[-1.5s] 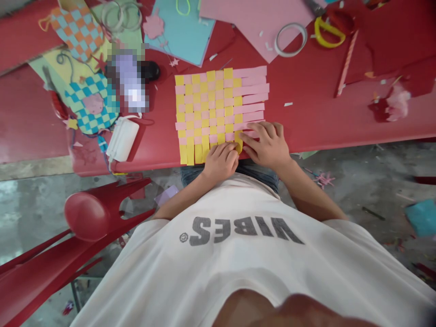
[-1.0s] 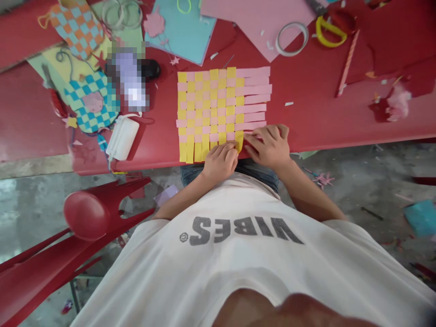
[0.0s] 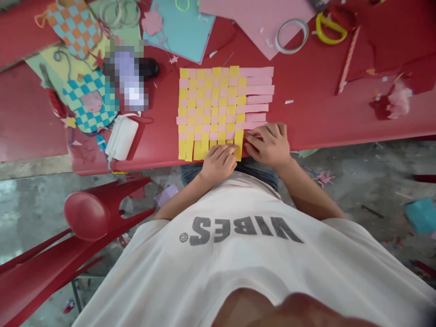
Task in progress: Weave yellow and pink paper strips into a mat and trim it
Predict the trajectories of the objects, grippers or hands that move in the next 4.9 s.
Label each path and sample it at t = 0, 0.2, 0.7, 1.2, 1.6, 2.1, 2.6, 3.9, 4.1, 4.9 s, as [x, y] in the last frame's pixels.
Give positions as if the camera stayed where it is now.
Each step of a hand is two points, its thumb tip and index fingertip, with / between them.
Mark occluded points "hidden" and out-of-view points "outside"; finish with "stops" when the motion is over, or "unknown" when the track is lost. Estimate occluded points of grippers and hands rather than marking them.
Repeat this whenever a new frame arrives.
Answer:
left hand: [230, 157]/[234, 161] [231, 157]/[236, 159] [229, 157]/[234, 158] [229, 157]/[234, 159] [228, 158]/[233, 159] [231, 157]/[239, 145] [238, 157]/[243, 140] [220, 116]/[214, 86] [218, 118]/[213, 88] [218, 112]/[214, 86]
right hand: [249, 145]/[244, 137] [249, 145]/[243, 136] [248, 144]/[244, 134] [247, 144]/[244, 132] [248, 143]/[244, 133] [248, 144]/[244, 133] [248, 144]/[244, 133] [220, 113]/[217, 88] [224, 111]/[218, 98] [216, 159]/[216, 152]

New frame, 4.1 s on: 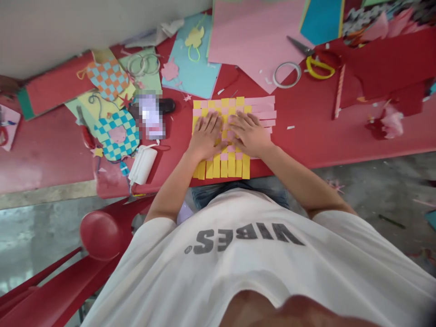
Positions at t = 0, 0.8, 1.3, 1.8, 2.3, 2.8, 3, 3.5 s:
left hand: [227, 142]/[221, 117] [227, 137]/[222, 115] [221, 135]/[223, 115] [226, 138]/[230, 117] [226, 139]/[229, 118] [238, 124]/[235, 97] [239, 127]/[234, 103] [242, 129]/[236, 103]
right hand: [233, 137]/[227, 126] [227, 179]/[227, 173] [228, 178]/[226, 174] [230, 181]/[226, 167] [287, 128]/[286, 121] [245, 107]/[241, 88] [230, 118]/[228, 96] [305, 71]/[306, 58]

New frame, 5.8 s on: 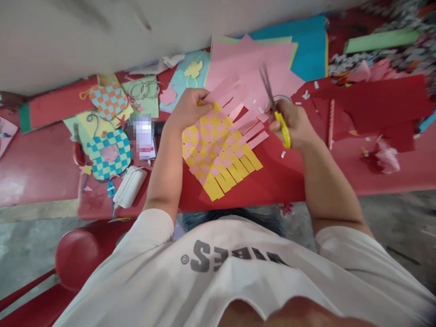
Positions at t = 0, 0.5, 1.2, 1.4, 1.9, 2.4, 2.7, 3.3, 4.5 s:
scissors with yellow and red handles: [275, 109] [253, 131] [244, 130] [245, 129] [247, 128] [244, 127] stops
right hand: [266, 126]/[266, 116] [243, 141]/[254, 132] [236, 137]/[250, 138] [236, 134]/[253, 138] [238, 134]/[257, 138] [238, 133]/[254, 136] [236, 133]/[253, 137] stops

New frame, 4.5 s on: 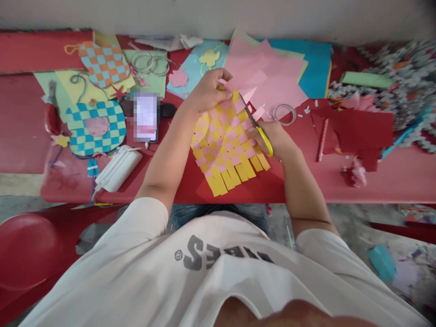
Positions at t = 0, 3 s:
yellow and pink woven paper mat: [228, 139] [225, 124]
scissors with yellow and red handles: [255, 125] [248, 111]
left hand: [229, 95]/[232, 82] [228, 92]/[226, 93]
right hand: [247, 130]/[258, 138] [233, 120]/[248, 122]

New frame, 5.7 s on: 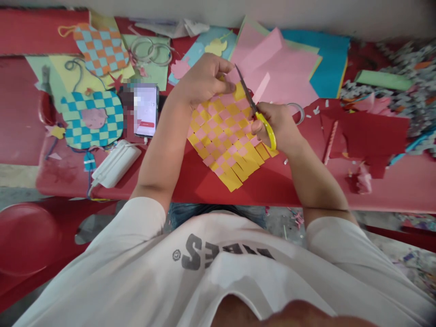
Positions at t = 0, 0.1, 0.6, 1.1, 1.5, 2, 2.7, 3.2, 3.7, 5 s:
yellow and pink woven paper mat: [230, 129] [230, 129] [229, 131] [227, 129] [225, 138] [225, 142] [223, 147] [227, 145] [230, 152] [226, 152]
scissors with yellow and red handles: [255, 110] [255, 110] [254, 110] [323, 80] [296, 108] [299, 107] [288, 119] [291, 114] [287, 123] [283, 145]
left hand: [252, 89]/[224, 84] [251, 91]/[225, 88] [233, 92]/[229, 91] [238, 88]/[231, 82] [220, 98]/[221, 90] [220, 124]/[220, 108] [209, 129]/[214, 113] [215, 123]/[212, 91] [217, 125]/[216, 96] [216, 130]/[217, 120]
right hand: [250, 126]/[254, 125] [250, 124]/[254, 125] [240, 120]/[253, 126] [299, 95]/[300, 92] [290, 112]/[285, 114] [293, 109]/[286, 116] [283, 130]/[280, 123] [287, 133]/[286, 113] [298, 142]/[272, 125] [282, 160]/[277, 147]

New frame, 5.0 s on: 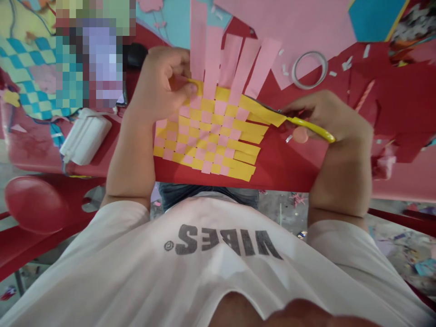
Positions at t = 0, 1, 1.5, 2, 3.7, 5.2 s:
yellow and pink woven paper mat: [211, 125] [213, 131] [214, 131] [212, 130] [212, 131] [214, 140]
scissors with yellow and red handles: [285, 116] [282, 121] [280, 121] [278, 120] [295, 112] [282, 134]
left hand: [196, 95]/[197, 78] [205, 106]/[213, 78] [196, 101]/[213, 80] [198, 101]/[211, 84] [206, 104]/[208, 84] [209, 113]/[205, 104]
right hand: [279, 137]/[278, 119] [294, 137]/[277, 128] [271, 138]/[274, 130] [270, 136]/[273, 130] [306, 93]/[294, 115] [300, 169]/[272, 136]

